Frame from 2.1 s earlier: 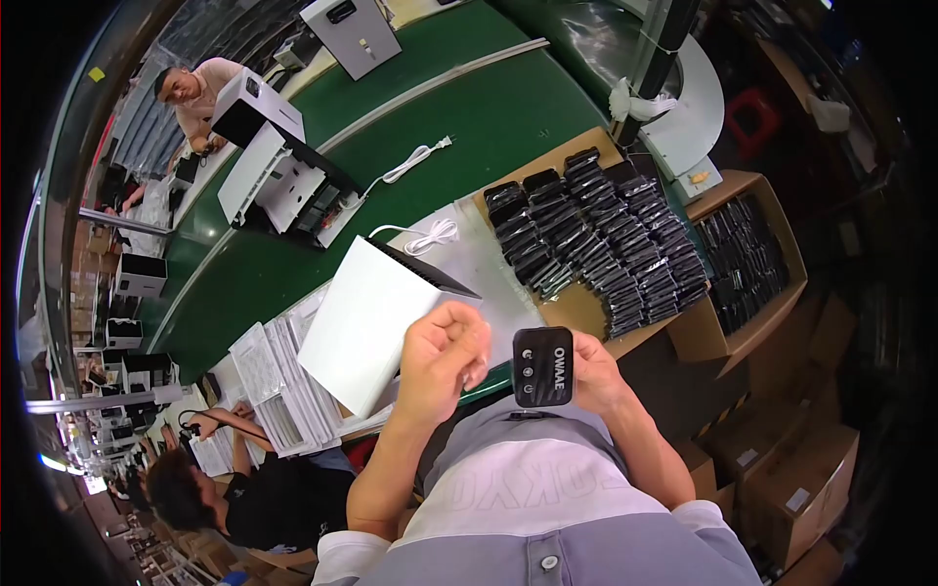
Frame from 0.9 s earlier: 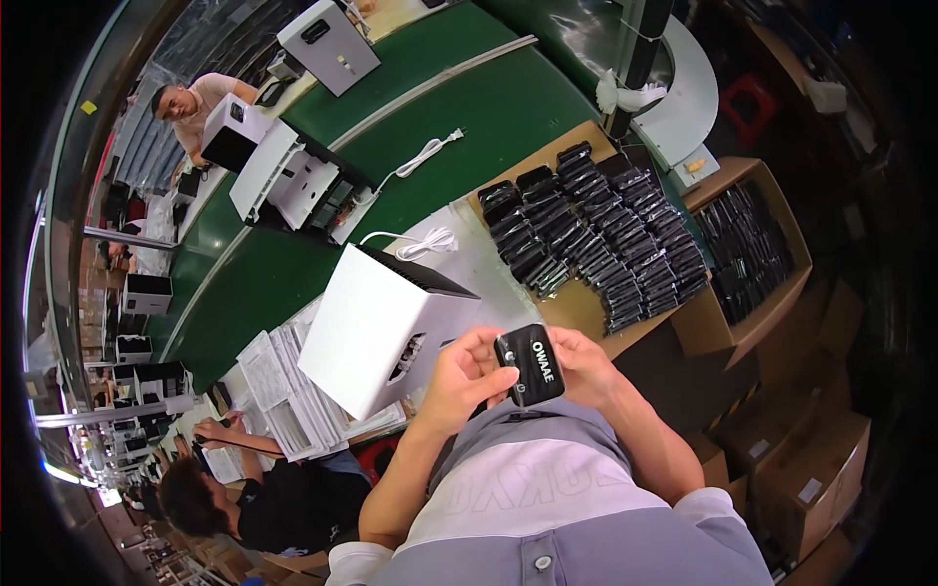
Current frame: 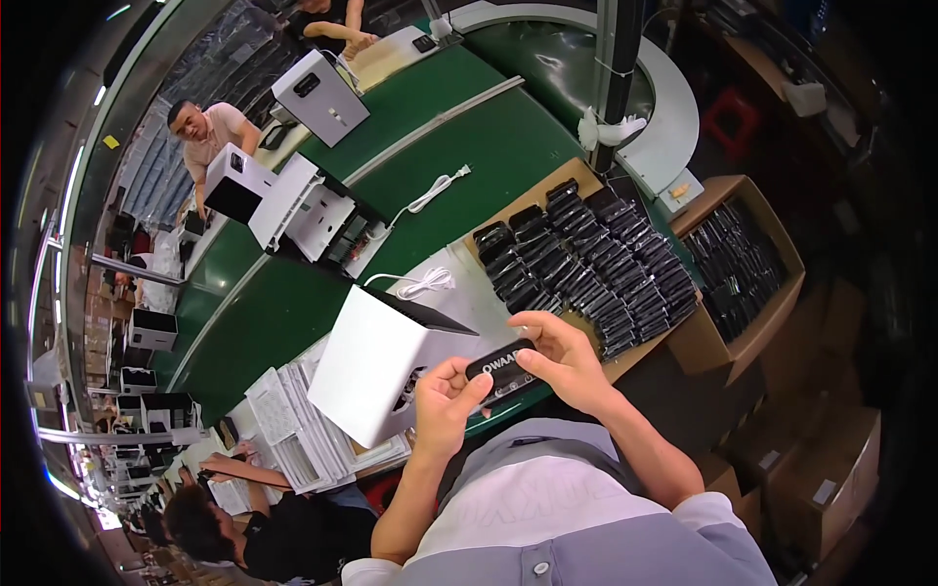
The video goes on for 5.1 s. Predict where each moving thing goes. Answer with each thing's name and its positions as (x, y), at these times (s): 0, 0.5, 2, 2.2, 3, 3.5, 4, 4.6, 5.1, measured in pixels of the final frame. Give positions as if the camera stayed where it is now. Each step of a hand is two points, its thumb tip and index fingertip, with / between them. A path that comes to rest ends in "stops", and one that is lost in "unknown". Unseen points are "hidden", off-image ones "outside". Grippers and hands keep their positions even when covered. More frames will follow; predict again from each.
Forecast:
black OWAAE control panel: (504, 371) (504, 375) (487, 355) (469, 357) (445, 360) (443, 362) (442, 358) (440, 348) (444, 347)
white and black dehumidifier: (381, 360) (381, 360) (402, 387) (404, 391) (404, 393) (405, 391) (405, 389) (406, 380) (407, 359)
left hand: (486, 376)/(485, 368) (488, 384)/(492, 371) (354, 370)/(367, 374) (353, 376)/(366, 379) (359, 372)/(356, 357) (370, 376)/(358, 356) (368, 370)/(361, 354) (361, 374)/(349, 361) (373, 350)/(377, 346)
right hand: (517, 358)/(510, 335) (524, 356)/(519, 350) (491, 358)/(496, 368) (471, 366)/(482, 377) (450, 375)/(463, 383) (447, 383)/(463, 384) (451, 386)/(465, 385) (461, 444)/(449, 418) (494, 272)/(487, 257)

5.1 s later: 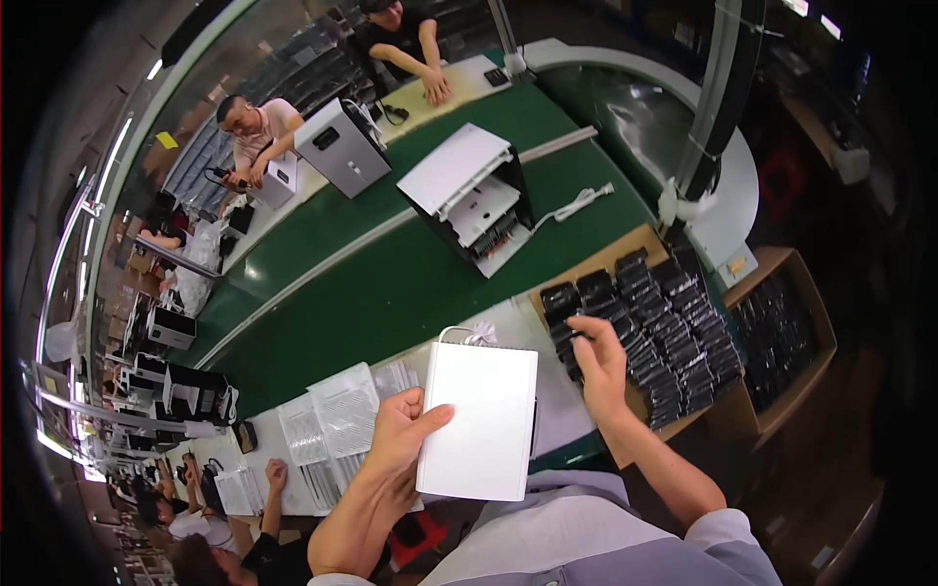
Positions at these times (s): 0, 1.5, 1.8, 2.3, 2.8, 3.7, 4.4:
black OWAAE control panel: (535, 422) (442, 73) (441, 72) (498, 65) (498, 65) hidden hidden
white and black dehumidifier: (479, 418) (426, 106) (426, 111) (435, 84) stops
white and black dehumidifier: (469, 198) (541, 232) (520, 192) (525, 168) (505, 180) (496, 399) (502, 400)
left hand: (447, 407)/(449, 401) (391, 78)/(388, 81) (396, 87)/(392, 82) (532, 166)/(525, 113) (437, 131)/(469, 87) (469, 333)/(486, 311) (422, 474)/(410, 470)
right hand: (577, 344)/(571, 326) (569, 250)/(559, 243) (539, 206)/(534, 202) (497, 174)/(498, 171) (608, 248)/(567, 267) (556, 393)/(563, 385) (561, 411)/(561, 399)

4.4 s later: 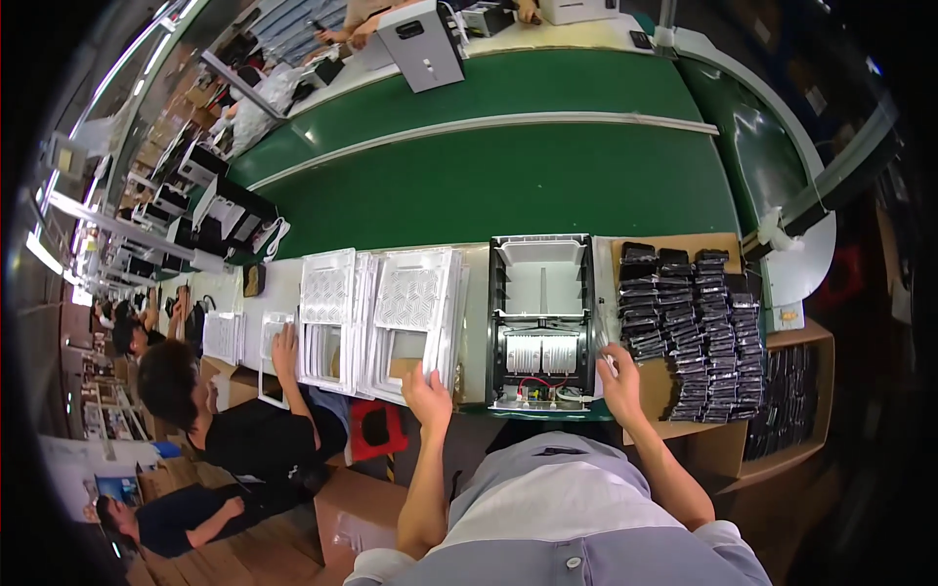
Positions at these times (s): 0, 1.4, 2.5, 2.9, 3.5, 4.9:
white and black dehumidifier: (541, 322) (541, 322) (541, 322) (543, 328) (547, 325) (520, 312)
white grille cover panel: (409, 319) (556, 331) (544, 320) (544, 324) (553, 324) hidden
left hand: (435, 372)/(425, 363) (536, 246)/(537, 235) (554, 250)/(576, 228) (557, 242)/(571, 228) (560, 268)/(586, 234) (502, 273)/(500, 248)
right hand: (602, 363)/(605, 351) (561, 416)/(538, 435) (545, 403)/(533, 424) (458, 387)/(475, 342) (556, 385)/(573, 367) (691, 404)/(682, 422)

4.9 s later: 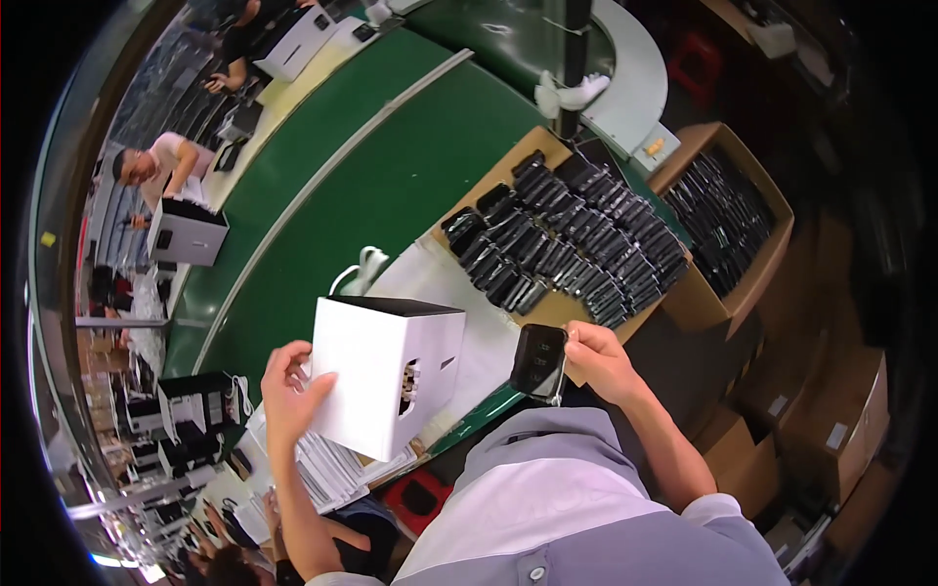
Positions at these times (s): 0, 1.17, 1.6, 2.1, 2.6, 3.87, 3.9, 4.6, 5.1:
black control panel: (539, 362) (478, 386) (480, 405) (494, 393) (504, 407) (507, 360) (507, 360) (462, 363) (467, 371)
left hand: (322, 372)/(309, 353) (479, 393)/(474, 379) (454, 384)/(463, 385) (472, 394)/(475, 375) (473, 397)/(486, 391) (339, 389)/(329, 378) (305, 371)/(291, 361) (321, 374)/(338, 374) (419, 375)/(418, 367)
right hand: (567, 343)/(576, 361) (513, 383)/(503, 357) (492, 393)/(499, 391) (516, 364)/(516, 373) (515, 361)/(521, 375) (520, 353)/(520, 371) (520, 350)/(520, 368) (462, 354)/(474, 369) (466, 363)/(483, 378)

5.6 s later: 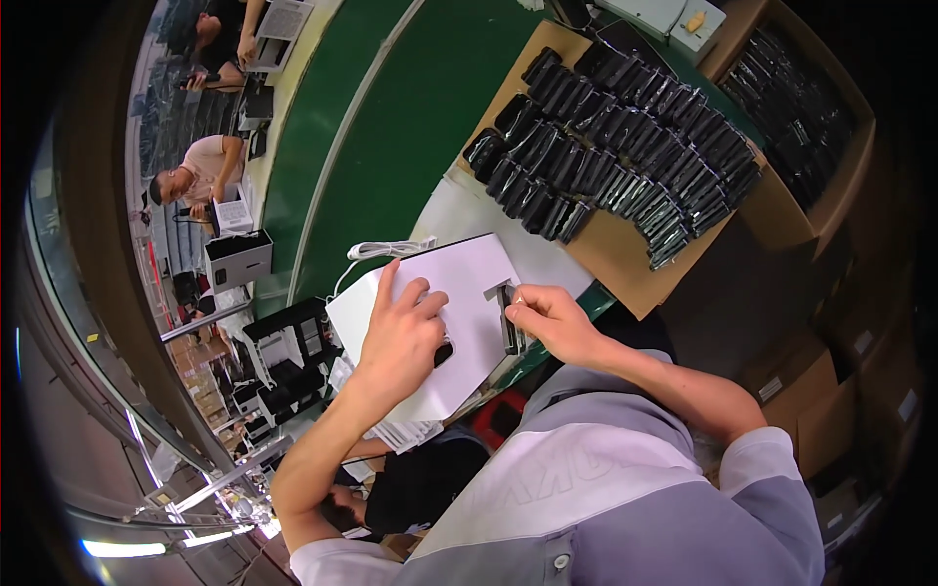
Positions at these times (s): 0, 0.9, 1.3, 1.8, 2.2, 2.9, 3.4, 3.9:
white and black dehumidifier: (432, 325) (418, 333) (413, 333) (411, 335) (408, 331) (404, 333) (405, 336) (417, 335)
black control panel: (510, 319) (435, 331) (432, 330) (437, 332) (435, 330) (444, 322) (447, 323) (461, 319)
left hand: (432, 334)/(431, 335) (371, 331)/(338, 309) (373, 334)/(340, 308) (374, 334)/(341, 307) (381, 339)/(341, 310) (379, 329)/(341, 304) (377, 329)/(338, 306) (380, 364)/(379, 344)
right hand: (509, 311)/(523, 327) (435, 330)/(454, 331) (431, 332)/(455, 333) (436, 335)/(457, 335) (431, 337)/(452, 333) (444, 351)/(467, 352) (448, 239)/(460, 178) (565, 155)/(556, 139)

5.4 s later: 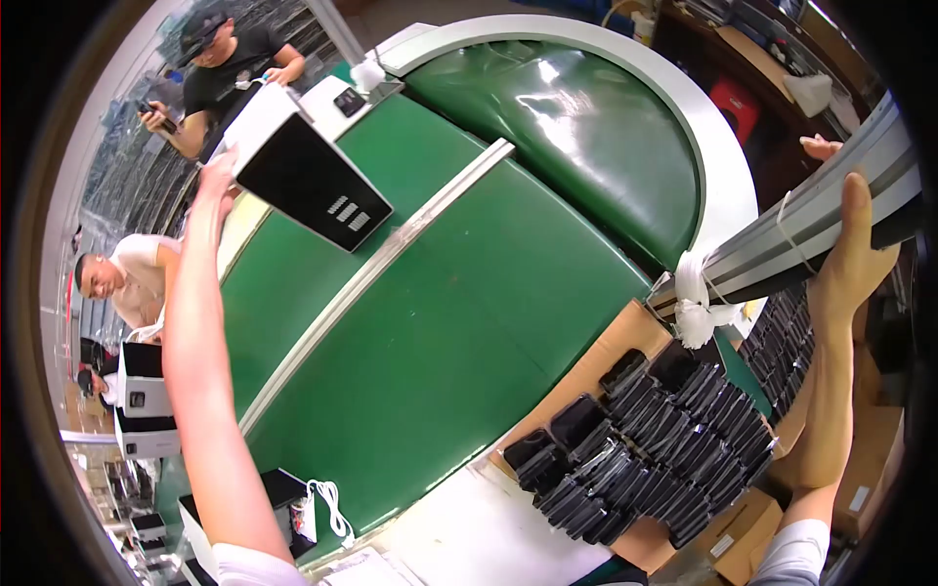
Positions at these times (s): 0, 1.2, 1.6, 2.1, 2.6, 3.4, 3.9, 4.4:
white and black dehumidifier: (305, 168) (254, 258) stops
open white and black dehumidifier: (281, 513) hidden outside outside outside stops
white grille cover panel: hidden outside outside outside outside outside outside (480, 579)
left hand: (238, 142)/(246, 146) (179, 575)/(142, 535) outside/(297, 581) (416, 530)/(408, 504) outside outside (404, 561)/(394, 549) (398, 531)/(390, 519)
right hand: (846, 170)/(830, 146) (490, 517)/(463, 545) (531, 534)/(527, 504) (544, 532)/(554, 517) (563, 558)/(561, 532) outside outside outside

